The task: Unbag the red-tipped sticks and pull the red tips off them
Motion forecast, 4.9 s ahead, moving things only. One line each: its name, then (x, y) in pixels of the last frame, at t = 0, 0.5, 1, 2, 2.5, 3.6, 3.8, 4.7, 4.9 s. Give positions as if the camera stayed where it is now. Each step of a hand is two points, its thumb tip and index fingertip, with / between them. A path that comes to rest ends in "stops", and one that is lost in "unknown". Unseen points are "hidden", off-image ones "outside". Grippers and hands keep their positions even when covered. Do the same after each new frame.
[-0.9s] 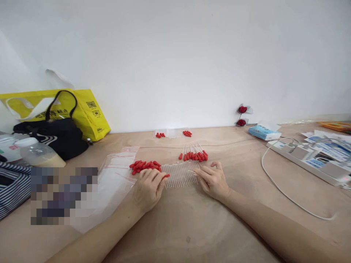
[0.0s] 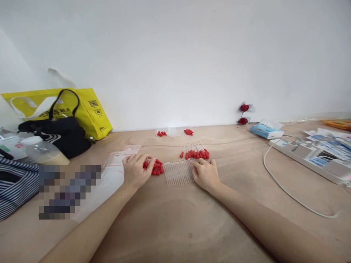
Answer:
red rubber tip: hidden hidden (109, 206) (109, 208) (146, 172) hidden hidden hidden hidden
red rubber tip: hidden hidden (204, 153) (205, 156) (204, 158) (188, 179) stops
clear stick: hidden hidden (201, 146) (195, 152) (192, 155) (182, 179) stops
left hand: (154, 159)/(152, 161) (190, 152)/(189, 153) (181, 159)/(183, 159) (109, 210)/(102, 213) (148, 174)/(149, 173) (180, 177)/(181, 180) (180, 178)/(180, 181) (177, 178)/(184, 179) (179, 178)/(184, 180)
right hand: (196, 167)/(192, 167) (210, 156)/(208, 156) (204, 151)/(204, 153) (203, 158)/(203, 158) (203, 160)/(201, 158) (187, 179)/(187, 178) (188, 180)/(188, 179) (190, 180)/(192, 182) (192, 180)/(193, 183)

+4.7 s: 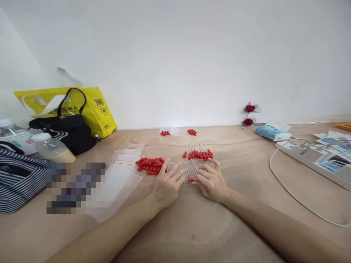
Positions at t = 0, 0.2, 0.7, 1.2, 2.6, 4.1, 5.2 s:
red rubber tip: (191, 180) (191, 180) (209, 163) (212, 167) hidden hidden hidden
clear stick: (185, 180) (185, 181) (182, 168) (179, 163) hidden hidden hidden
red rubber tip: hidden hidden hidden hidden (206, 155) (188, 181) (206, 163)
clear stick: hidden hidden hidden hidden (199, 150) (182, 181) (181, 164)
left hand: (180, 177)/(187, 179) (182, 178)/(187, 179) (178, 169)/(180, 170) (176, 164)/(177, 159) (171, 179)/(178, 175) (178, 179)/(181, 180) (178, 163)/(181, 160)
right hand: (193, 180)/(195, 182) (195, 180)/(196, 183) (207, 163)/(207, 163) (211, 159)/(215, 164) (203, 154)/(204, 155) (191, 182)/(190, 184) (208, 159)/(210, 162)

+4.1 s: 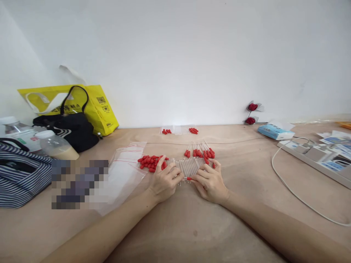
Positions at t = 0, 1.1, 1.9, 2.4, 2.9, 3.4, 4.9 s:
red rubber tip: (190, 179) (208, 161) hidden hidden hidden hidden hidden
clear stick: (184, 179) (183, 162) hidden hidden hidden hidden hidden
red rubber tip: hidden hidden (201, 162) (192, 176) (187, 183) (202, 175) (211, 163)
clear stick: hidden hidden (196, 153) (183, 177) (181, 183) (169, 175) (184, 164)
left hand: (180, 176)/(183, 178) (179, 161)/(183, 158) (185, 168)/(187, 170) (179, 175)/(184, 175) (178, 181)/(179, 183) (168, 174)/(170, 176) (183, 165)/(182, 165)
right hand: (193, 180)/(192, 181) (210, 158)/(212, 161) (203, 164)/(206, 169) (193, 178)/(192, 175) (191, 185)/(190, 185) (201, 176)/(202, 178) (213, 153)/(213, 156)

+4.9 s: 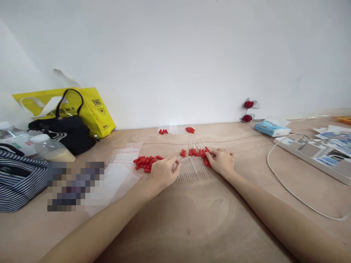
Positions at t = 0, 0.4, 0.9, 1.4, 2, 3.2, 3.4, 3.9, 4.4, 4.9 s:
red rubber tip: (207, 152) (198, 158) (187, 177) (184, 178) (196, 174) (213, 161) (212, 161) hidden hidden hidden
clear stick: hidden (188, 153) (177, 177) (179, 178) (168, 170) (178, 166) (179, 167) (179, 167) hidden hidden
red rubber tip: hidden hidden hidden hidden hidden hidden hidden (177, 153) (178, 177) (178, 180)
clear stick: hidden hidden hidden hidden hidden hidden hidden (184, 146) (185, 177) (184, 180)
left hand: (178, 165)/(177, 165) (169, 171)/(170, 163) (176, 177)/(178, 176) (177, 177)/(177, 179) (169, 175)/(172, 176) (182, 151)/(179, 154) (183, 153)/(178, 153) (176, 153)/(172, 156) (178, 178)/(177, 174) (176, 178)/(177, 180)
right hand: (208, 152)/(209, 155) (202, 161)/(199, 159) (190, 179)/(186, 175) (188, 178)/(185, 177) (196, 176)/(194, 177) (215, 156)/(214, 160) (214, 156)/(214, 161) (212, 154)/(212, 151) (189, 176)/(185, 173) (190, 178)/(189, 179)

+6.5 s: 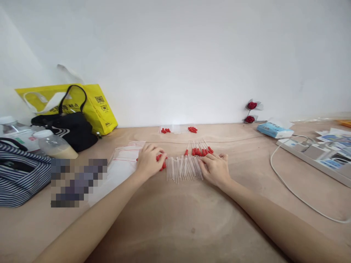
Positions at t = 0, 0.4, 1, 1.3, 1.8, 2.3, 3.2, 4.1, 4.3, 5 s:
red rubber tip: (186, 152) (182, 159) (176, 170) (181, 178) (179, 178) (179, 182) (143, 152) (148, 152) hidden hidden
clear stick: (188, 145) (188, 154) (187, 170) (188, 178) (185, 178) (185, 181) (200, 165) (199, 166) hidden hidden
left hand: (165, 153)/(163, 154) (186, 154)/(182, 153) (176, 171)/(174, 172) (178, 179)/(179, 178) (179, 178)/(183, 175) (178, 181)/(182, 182) (142, 154)/(141, 150) (154, 148)/(154, 149) (181, 149)/(178, 151) (187, 146)/(186, 149)
right hand: (201, 160)/(200, 164) (209, 161)/(209, 165) (196, 175)/(192, 165) (190, 178)/(186, 174) (188, 178)/(184, 176) (191, 180)/(187, 181) (203, 161)/(203, 164) (202, 160)/(202, 165) (207, 158)/(209, 166) (210, 156)/(210, 163)

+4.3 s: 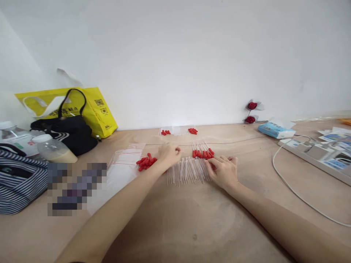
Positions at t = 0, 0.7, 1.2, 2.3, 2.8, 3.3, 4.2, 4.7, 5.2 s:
red rubber tip: hidden (188, 147) (195, 168) (192, 182) (211, 162) (218, 162) stops
clear stick: hidden hidden (183, 159) (185, 182) (174, 160) (177, 156) (180, 164) hidden hidden
left hand: (181, 151)/(179, 153) (188, 148)/(187, 151) (195, 169)/(194, 176) (180, 181)/(182, 183) (172, 160)/(176, 162) (176, 160)/(174, 166) (179, 162)/(176, 162) (178, 177)/(178, 172) (177, 176)/(178, 172)
right hand: (209, 160)/(210, 168) (211, 158)/(212, 165) (198, 166)/(196, 170) (196, 182)/(195, 183) (211, 158)/(211, 160) (219, 156)/(220, 161) (223, 156)/(221, 160) (219, 153)/(218, 158) (221, 152)/(221, 158)

